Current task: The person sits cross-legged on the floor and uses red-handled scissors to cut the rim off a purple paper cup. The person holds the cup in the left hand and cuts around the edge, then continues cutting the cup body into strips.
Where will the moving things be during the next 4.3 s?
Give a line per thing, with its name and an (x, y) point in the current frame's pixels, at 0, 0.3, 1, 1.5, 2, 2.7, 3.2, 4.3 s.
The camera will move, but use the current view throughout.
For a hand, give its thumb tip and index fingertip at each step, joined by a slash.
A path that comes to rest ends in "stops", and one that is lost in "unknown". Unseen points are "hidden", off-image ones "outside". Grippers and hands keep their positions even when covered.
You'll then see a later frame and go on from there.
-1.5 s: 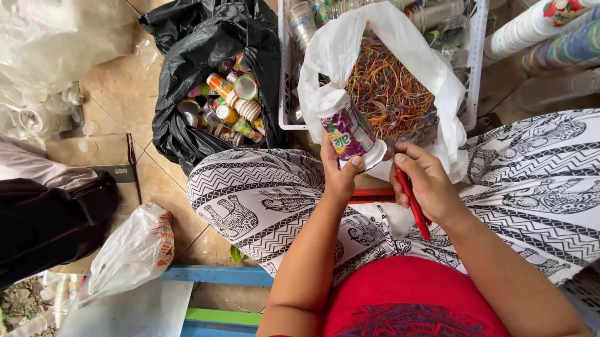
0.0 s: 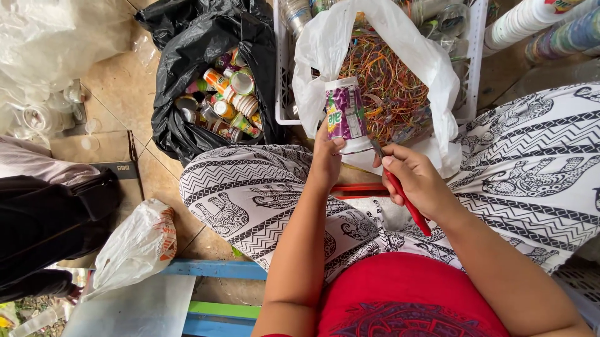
left hand: (347, 143)/(349, 104) (350, 143)/(347, 108) (350, 141)/(339, 108) (351, 142)/(334, 106) (352, 139)/(337, 105) (354, 147)/(347, 106) (350, 149)/(340, 109) (353, 140)/(328, 104)
right hand: (389, 159)/(376, 164) (388, 152)/(375, 156) (388, 148)/(376, 152) (389, 150)/(377, 153) (395, 147)/(385, 147) (394, 153)/(382, 154) (391, 154)/(378, 156) (390, 151)/(378, 151)

